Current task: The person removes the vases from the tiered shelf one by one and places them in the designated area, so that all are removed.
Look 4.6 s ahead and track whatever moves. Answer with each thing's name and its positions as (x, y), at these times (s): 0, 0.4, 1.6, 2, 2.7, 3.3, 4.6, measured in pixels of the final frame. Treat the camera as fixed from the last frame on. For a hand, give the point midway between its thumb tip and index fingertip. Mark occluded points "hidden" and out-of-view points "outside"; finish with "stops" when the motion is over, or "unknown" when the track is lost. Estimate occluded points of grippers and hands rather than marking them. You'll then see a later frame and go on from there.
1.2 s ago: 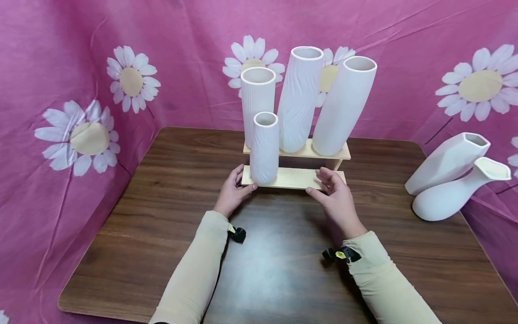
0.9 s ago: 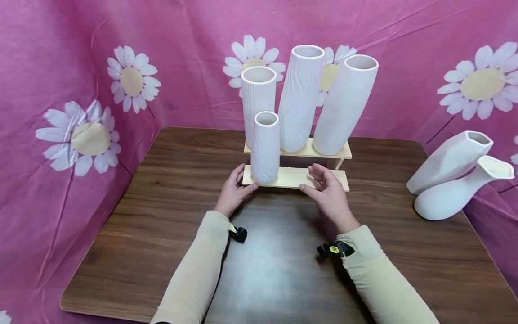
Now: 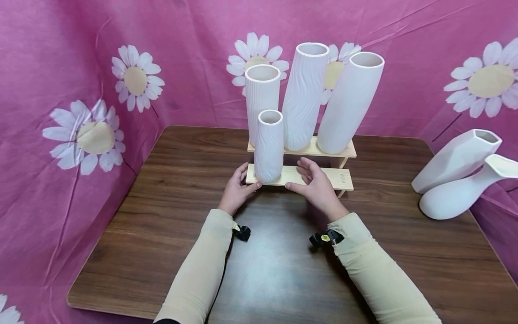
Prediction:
short white vase with wavy texture: (269, 148) (269, 148) (269, 147) (269, 147) (270, 148) (275, 151) (291, 156)
right hand: (301, 171) (293, 169) (278, 165) (277, 165) (279, 165) (284, 169) (297, 176)

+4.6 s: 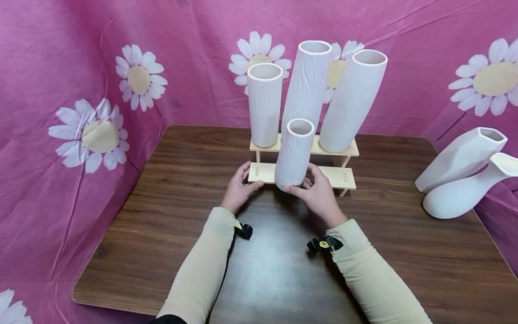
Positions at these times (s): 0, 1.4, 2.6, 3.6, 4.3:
short white vase with wavy texture: (294, 155) (322, 159) (350, 165) (380, 174) (402, 181)
right hand: (300, 175) (324, 180) (347, 186) (374, 194) (394, 201)

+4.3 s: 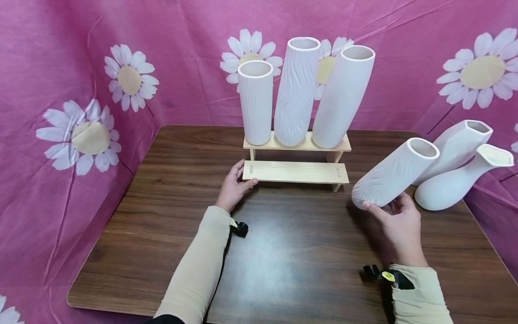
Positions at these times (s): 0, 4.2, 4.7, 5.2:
short white vase with wavy texture: (393, 175) hidden hidden (477, 215)

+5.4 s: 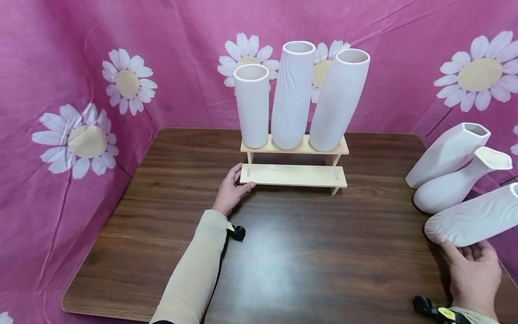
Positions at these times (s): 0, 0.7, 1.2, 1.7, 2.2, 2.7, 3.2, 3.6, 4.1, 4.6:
right hand: (469, 236) (465, 248) (452, 249) (430, 224) (399, 188) (373, 161) (358, 147) (355, 138) (348, 134) (339, 131)

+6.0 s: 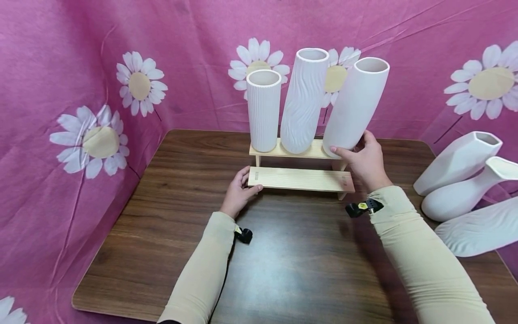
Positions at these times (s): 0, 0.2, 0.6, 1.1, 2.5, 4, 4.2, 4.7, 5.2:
tall smooth white vase: (355, 109) (359, 109) (367, 107) (379, 106) (399, 119) (393, 145) (394, 146) (394, 150) (394, 152)
right hand: (352, 136) (354, 135) (361, 135) (371, 135) (390, 147) (395, 166) (395, 168) (395, 170) (395, 172)

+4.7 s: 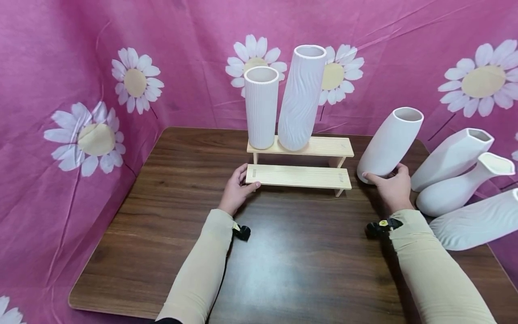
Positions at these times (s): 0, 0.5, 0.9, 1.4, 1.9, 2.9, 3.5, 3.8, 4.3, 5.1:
right hand: (391, 167) (390, 169) (390, 171) (387, 172) (385, 173) (386, 168) (399, 159) (414, 152) (418, 148) (368, 148)

